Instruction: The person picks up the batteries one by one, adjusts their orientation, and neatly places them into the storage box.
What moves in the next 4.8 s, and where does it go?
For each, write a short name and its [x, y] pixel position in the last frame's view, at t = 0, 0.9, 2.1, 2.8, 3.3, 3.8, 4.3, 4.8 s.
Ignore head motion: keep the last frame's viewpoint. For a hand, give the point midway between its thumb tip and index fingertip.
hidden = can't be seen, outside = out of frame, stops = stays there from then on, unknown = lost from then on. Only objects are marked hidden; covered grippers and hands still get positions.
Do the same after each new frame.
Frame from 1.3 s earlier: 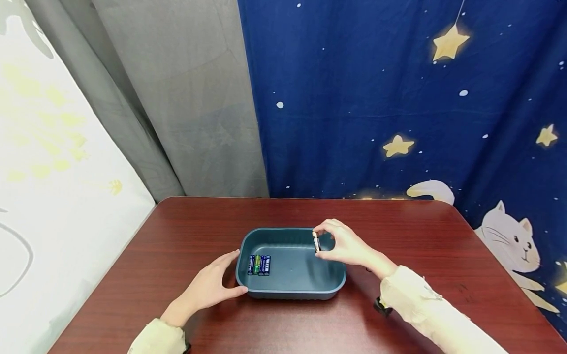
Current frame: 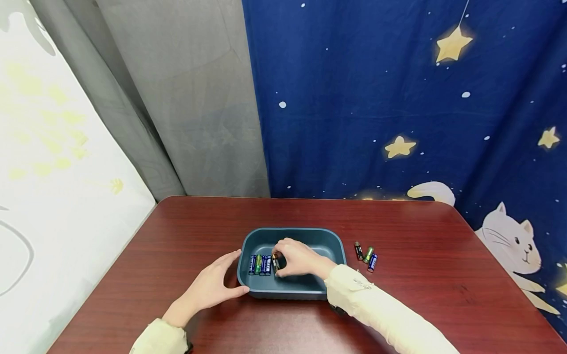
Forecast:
blue battery: [373, 263] [373, 263] [373, 263] [373, 262] [376, 263] [368, 251] [344, 242] [316, 243]
right hand: [269, 267] [270, 262] [360, 255] [369, 266] [372, 267] [363, 255] [339, 246] [311, 246]

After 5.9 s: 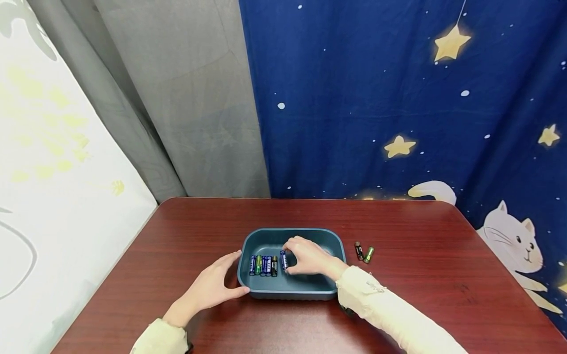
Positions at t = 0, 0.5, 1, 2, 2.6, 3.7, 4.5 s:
green battery: [369, 255] [369, 255] [369, 255] [369, 255] [369, 255] [370, 253] [367, 242]
right hand: [278, 262] [277, 268] [274, 266] [320, 240] [363, 242] [365, 257] [361, 245]

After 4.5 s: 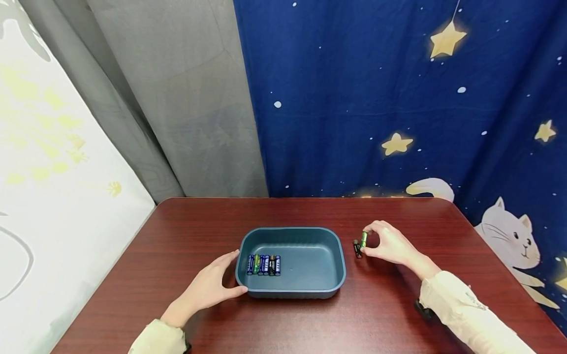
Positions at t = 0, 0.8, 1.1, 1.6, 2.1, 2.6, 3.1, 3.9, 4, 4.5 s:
green battery: [364, 240] [321, 240] [306, 244] [292, 256] [286, 263] stops
right hand: [358, 243] [315, 242] [301, 247] [286, 258] [280, 264] [278, 267] [277, 265] [305, 247] [311, 244] [342, 236]

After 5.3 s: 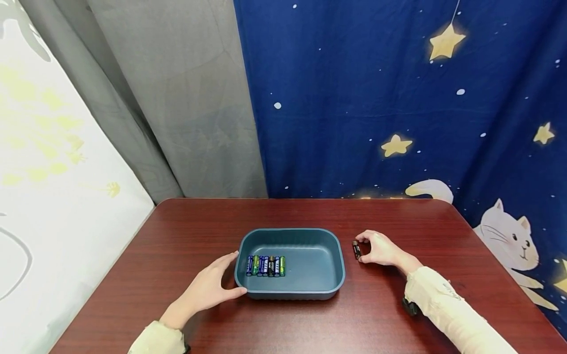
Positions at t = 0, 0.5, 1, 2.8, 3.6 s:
black and copper battery: [357, 250] [356, 252] [353, 240] [292, 265] [289, 267]
right hand: [354, 251] [353, 253] [348, 242] [286, 266] unknown

